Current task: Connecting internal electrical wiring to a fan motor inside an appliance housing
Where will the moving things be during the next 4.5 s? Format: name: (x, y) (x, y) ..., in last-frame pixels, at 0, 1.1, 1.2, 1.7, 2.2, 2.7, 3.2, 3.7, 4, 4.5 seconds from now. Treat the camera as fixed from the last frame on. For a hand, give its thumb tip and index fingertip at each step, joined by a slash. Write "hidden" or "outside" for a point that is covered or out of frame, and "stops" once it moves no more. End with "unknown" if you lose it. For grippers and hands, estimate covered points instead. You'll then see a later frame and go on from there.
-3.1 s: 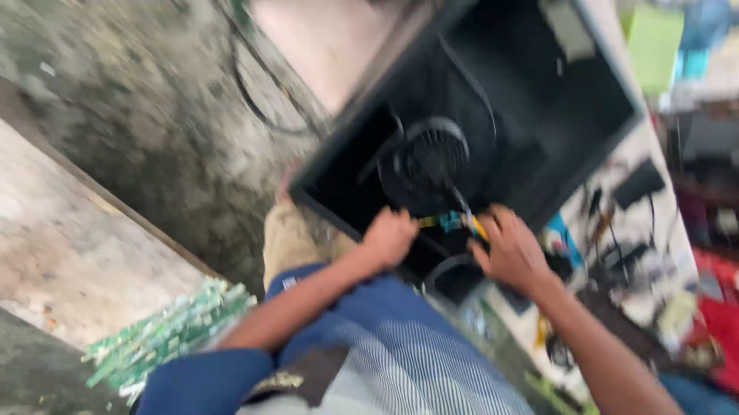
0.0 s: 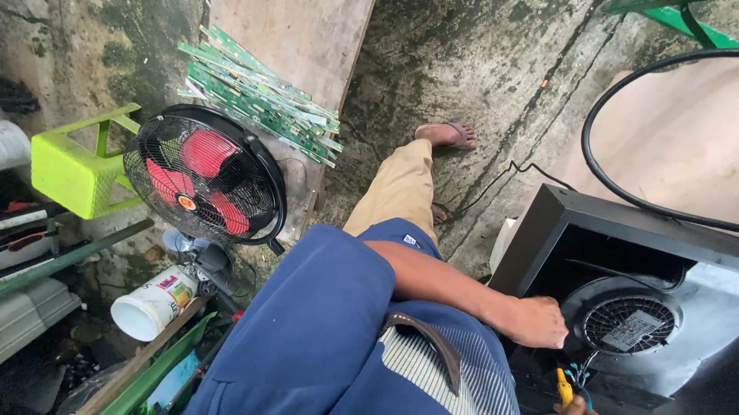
yellow-handled screwdriver: hidden (548, 378) (553, 371) (566, 374) (568, 368) (565, 371) (559, 404) outside outside (491, 402)
wire bundle with blue connectors: (576, 376) (562, 362) (564, 359) (556, 352) (557, 344) (552, 345) (571, 348) (578, 357) (573, 353) (579, 364)
left hand: (552, 334)/(545, 338) (541, 338)/(549, 346) (535, 330)/(538, 337) (532, 309)/(526, 317) (534, 308)/(529, 316) (528, 306)/(528, 312) (569, 326)/(592, 317) (558, 365)/(580, 381) (527, 366)/(545, 382) (566, 377)/(619, 385)

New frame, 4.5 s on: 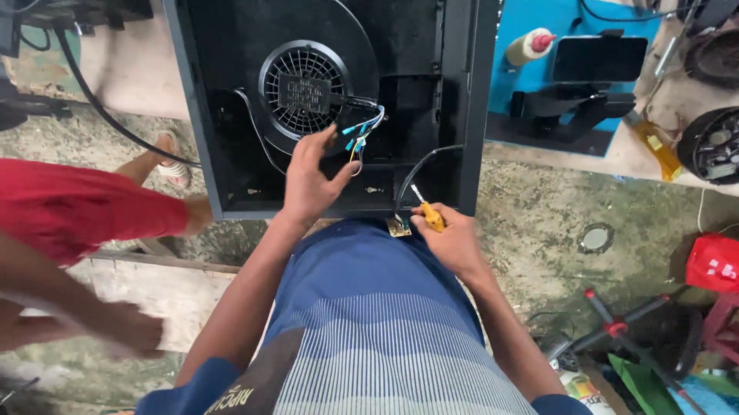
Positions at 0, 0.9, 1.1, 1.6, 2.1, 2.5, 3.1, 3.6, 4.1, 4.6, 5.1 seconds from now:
yellow-handled screwdriver: (430, 212) (440, 173) (427, 162) (414, 166) (421, 162) (421, 161) (427, 158) (463, 165) (455, 167) (433, 172) (404, 167)
small circuit board with cable: (398, 226) (396, 198) (382, 182) (377, 163) (391, 166) (396, 166) (404, 168) (435, 182) (427, 181) (415, 180) (390, 186)
left hand: (358, 164)/(335, 125) (341, 171)/(330, 141) (361, 177)/(358, 159) (375, 178)/(366, 153) (385, 177)/(383, 150) (384, 175)/(383, 150) (366, 175)/(370, 161) (365, 169)/(377, 159) (364, 170)/(376, 164) (365, 169)/(378, 164) (317, 171)/(322, 160)
right hand: (413, 221)/(415, 212) (405, 182)/(412, 184) (393, 171)/(398, 168) (384, 173)/(391, 165) (398, 176)/(405, 166) (404, 177)/(408, 166) (408, 174)/(416, 167) (441, 189)/(450, 180) (433, 186)/(443, 179) (418, 187)/(429, 177) (401, 183)/(409, 175)

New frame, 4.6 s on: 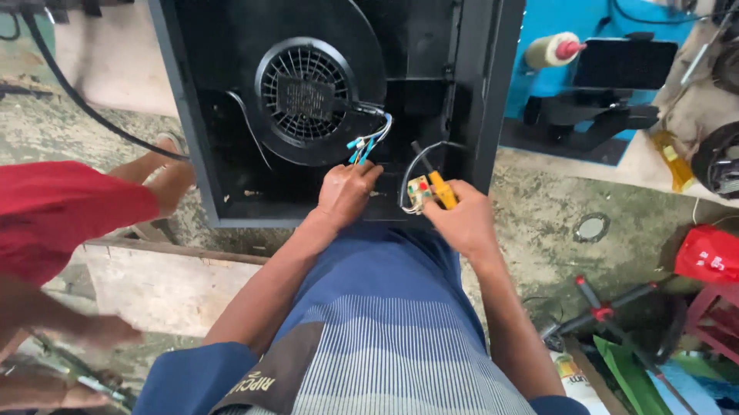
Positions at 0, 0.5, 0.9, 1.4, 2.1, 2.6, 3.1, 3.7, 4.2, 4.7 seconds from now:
yellow-handled screwdriver: (440, 186) (409, 176) (541, 192) (630, 45) (514, 171) (505, 166) (511, 160) (512, 160) (561, 189) (567, 266)
black range hood housing with fan: (337, 48) (337, 48) (337, 48) (337, 48) (337, 48) (337, 48) (337, 48) (351, 35) (378, 61) (361, 118)
small circuit board with cable: (420, 191) (393, 194) (382, 190) (382, 190) (382, 190) (382, 190) (382, 190) (382, 190) (382, 190) hidden
left hand: (368, 175)/(382, 170) (318, 184)/(324, 173) (250, 168)/(232, 148) (197, 111)/(130, 89) (286, 73)/(237, 33) (382, 89)/(365, 38) (497, 123)/(463, 81) (508, 138)/(474, 105) (530, 157)/(502, 135) (488, 194)/(426, 64)
right hand: (423, 201)/(435, 189) (406, 195)/(414, 184) (515, 199)/(528, 192) (617, 63)/(635, 46) (487, 169)/(488, 166) (485, 159)/(474, 159) (492, 147)/(479, 137) (487, 152)/(478, 145) (532, 170)/(515, 157) (522, 271)/(502, 206)

